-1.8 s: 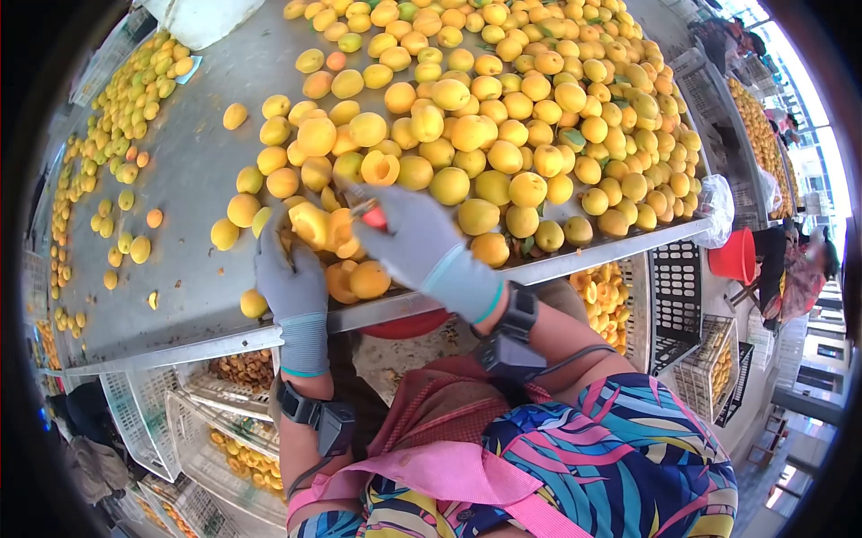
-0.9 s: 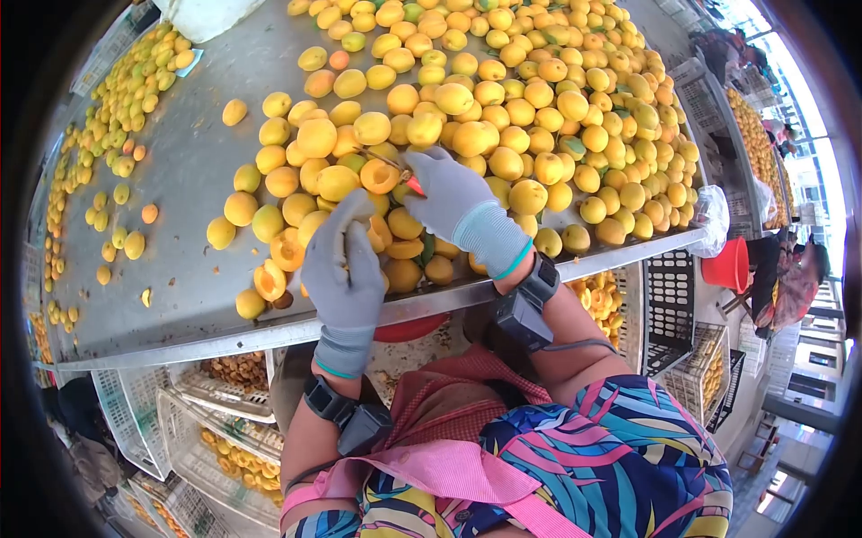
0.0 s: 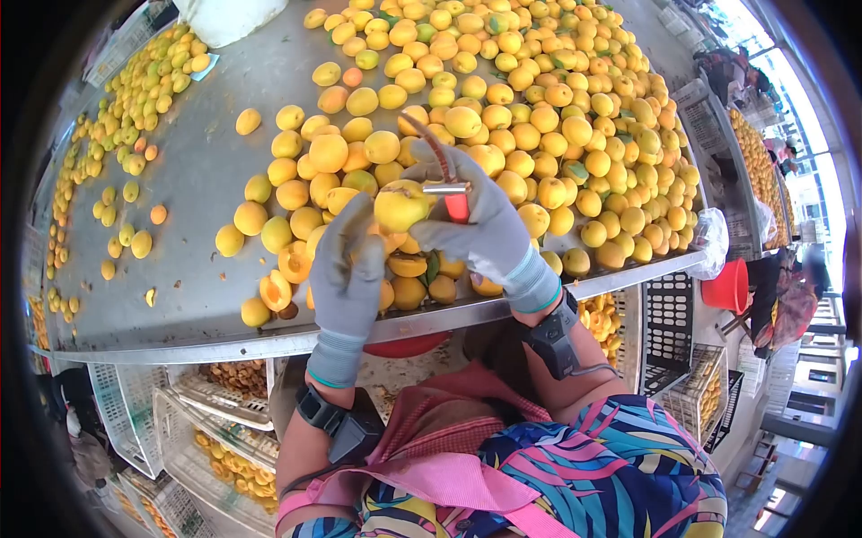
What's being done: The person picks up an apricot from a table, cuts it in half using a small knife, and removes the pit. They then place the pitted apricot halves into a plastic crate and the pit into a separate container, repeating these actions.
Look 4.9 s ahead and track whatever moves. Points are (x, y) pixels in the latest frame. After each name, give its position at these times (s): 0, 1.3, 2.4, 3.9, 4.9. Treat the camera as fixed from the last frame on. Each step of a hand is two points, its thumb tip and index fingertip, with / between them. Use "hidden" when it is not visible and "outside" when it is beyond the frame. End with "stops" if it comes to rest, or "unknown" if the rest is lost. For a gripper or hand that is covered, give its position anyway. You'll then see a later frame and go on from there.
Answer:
red-handled curved knife: (454, 192) (438, 261) (406, 264) hidden (402, 252)
yellow-orange apricot: (401, 206) (327, 232) (361, 256) (359, 232) (364, 235)
left hand: (385, 241)/(358, 199) (293, 251)/(318, 202) (341, 274)/(365, 221) (346, 241)/(362, 219) (372, 254)/(367, 223)
right hand: (417, 232)/(421, 153) (425, 276)/(402, 253) (391, 284)/(387, 207) (378, 264)/(389, 188) (386, 269)/(389, 194)

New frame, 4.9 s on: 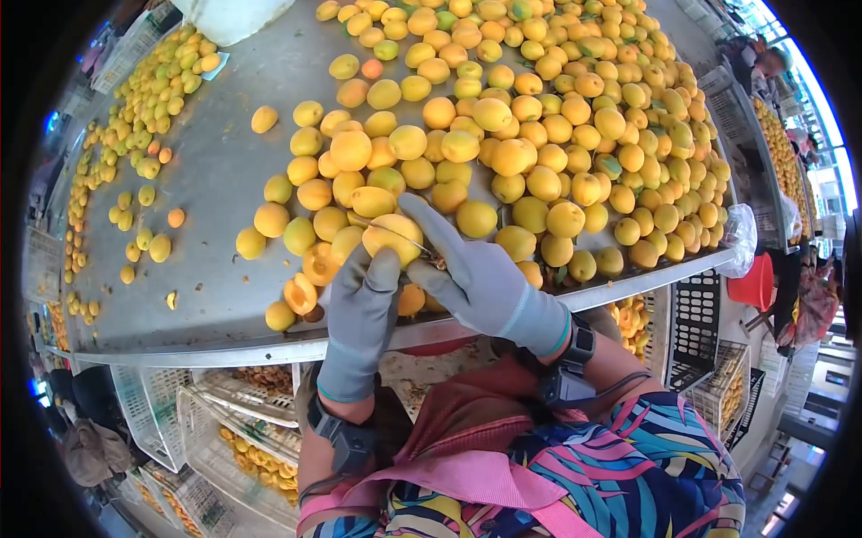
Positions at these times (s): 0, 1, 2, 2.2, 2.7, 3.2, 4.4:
red-handled curved knife: (434, 258) (431, 264) (435, 288) (433, 284) (483, 218) (544, 236) (409, 231)
yellow-orange apricot: (392, 239) (392, 242) (395, 276) (396, 272) (397, 271) (418, 283) (422, 295)
left hand: (401, 261)/(395, 226) (401, 256)/(391, 221) (414, 285)/(398, 257) (409, 292)/(398, 255) (424, 286)/(409, 236) (452, 287)/(431, 260) (458, 301)/(449, 277)
right hand: (416, 277)/(418, 197) (411, 283)/(415, 202) (422, 315)/(402, 236) (421, 308)/(405, 236) (437, 219)/(452, 157) (494, 206)/(490, 173) (360, 267)/(352, 252)

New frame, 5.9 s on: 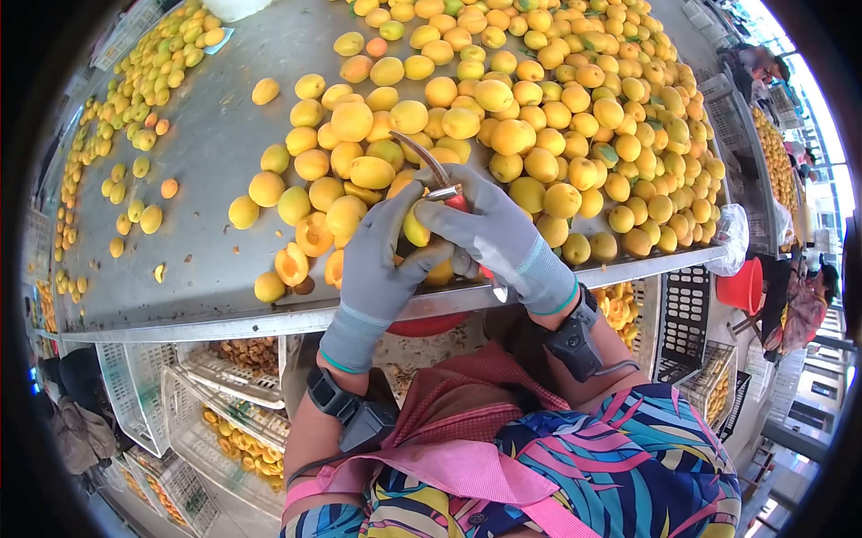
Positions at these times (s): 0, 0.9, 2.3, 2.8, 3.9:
red-handled curved knife: (450, 194) (502, 173) (465, 195) (441, 210) (438, 206)
yellow-green apricot: hidden (507, 227) (428, 215) (375, 207) (390, 220)
left hand: (446, 249)/(416, 187) (409, 235)/(407, 199) (442, 238)/(410, 181) (322, 200)/(373, 173) (385, 232)/(387, 189)
right hand: (424, 211)/(423, 190) (489, 195)/(506, 187) (445, 193)/(430, 215) (433, 222)/(427, 177) (425, 220)/(425, 170)

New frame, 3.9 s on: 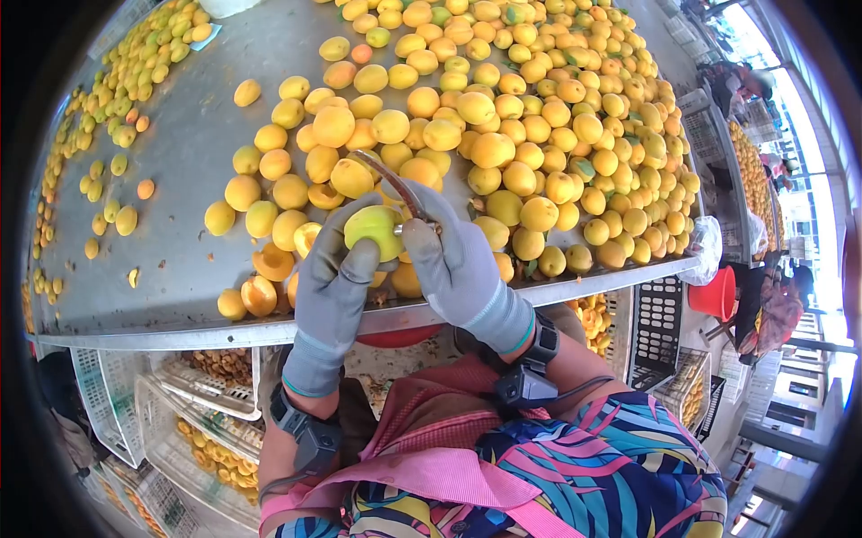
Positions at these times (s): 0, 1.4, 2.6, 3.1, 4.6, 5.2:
red-handled curved knife: (422, 219) (440, 221) (416, 234) (415, 236) (409, 240) (400, 236)
yellow-green apricot: (373, 233) (388, 206) (366, 214) (378, 213) (370, 217) (359, 215)
left hand: (368, 244)/(368, 200) (370, 212)/(389, 179) (363, 230)/(377, 195) (366, 223)/(382, 192) (389, 227)/(368, 182) (364, 226)/(353, 188)
right hand: (408, 233)/(408, 182) (431, 236)/(425, 172) (399, 261)/(402, 172) (397, 257)/(410, 173) (395, 261)/(401, 177) (384, 262)/(391, 177)

